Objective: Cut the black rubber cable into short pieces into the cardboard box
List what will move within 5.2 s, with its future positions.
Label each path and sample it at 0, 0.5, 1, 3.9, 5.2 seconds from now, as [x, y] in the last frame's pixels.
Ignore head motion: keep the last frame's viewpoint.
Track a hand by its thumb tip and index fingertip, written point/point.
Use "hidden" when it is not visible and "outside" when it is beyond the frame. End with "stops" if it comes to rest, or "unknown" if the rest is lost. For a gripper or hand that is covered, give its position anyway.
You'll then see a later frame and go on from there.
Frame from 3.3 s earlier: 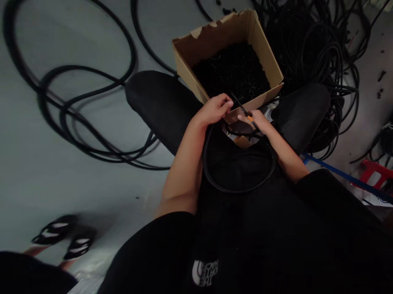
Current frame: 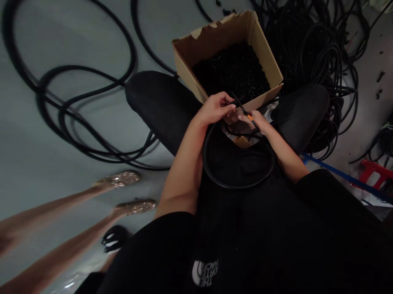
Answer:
black rubber cable: [228, 186] [228, 186] [228, 185] [228, 180] [228, 177]

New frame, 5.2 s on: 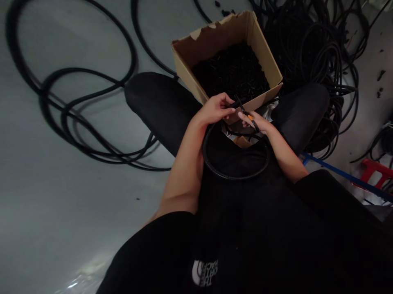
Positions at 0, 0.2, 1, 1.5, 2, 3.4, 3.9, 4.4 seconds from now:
left hand: [241, 112]/[230, 105] [242, 114]/[231, 107] [237, 113]/[229, 107] [236, 110]/[228, 102] [241, 106]/[230, 98] [238, 110]/[231, 104] [235, 106]/[229, 102] [233, 110]/[229, 104]

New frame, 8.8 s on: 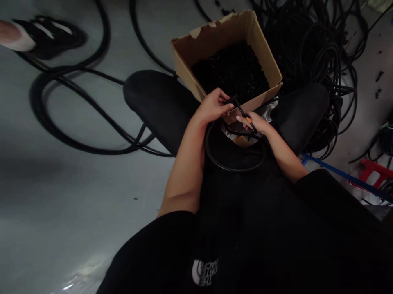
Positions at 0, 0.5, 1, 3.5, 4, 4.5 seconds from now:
left hand: [241, 104]/[229, 98] [238, 108]/[231, 101] [239, 112]/[232, 104] [235, 109]/[231, 106] [240, 102]/[229, 100] [242, 104]/[233, 96]

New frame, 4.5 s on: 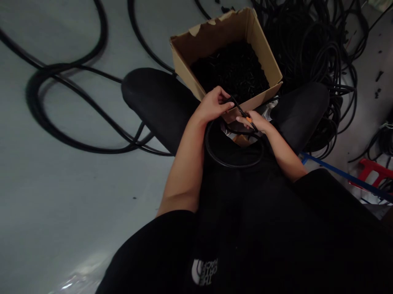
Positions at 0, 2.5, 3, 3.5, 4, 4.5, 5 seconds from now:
left hand: [242, 103]/[232, 95] [240, 99]/[230, 92] [241, 107]/[229, 102] [241, 109]/[229, 102] [238, 105]/[230, 99] [232, 108]/[229, 101] [239, 100]/[230, 93]

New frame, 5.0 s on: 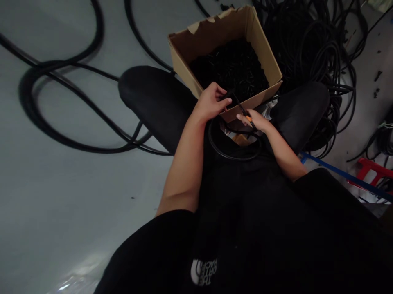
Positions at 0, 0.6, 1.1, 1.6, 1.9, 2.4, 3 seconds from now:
left hand: [239, 99]/[230, 92] [241, 99]/[233, 89] [240, 100]/[230, 96] [237, 107]/[233, 100] [235, 103]/[231, 97] [233, 110]/[231, 103] [239, 109]/[234, 104]

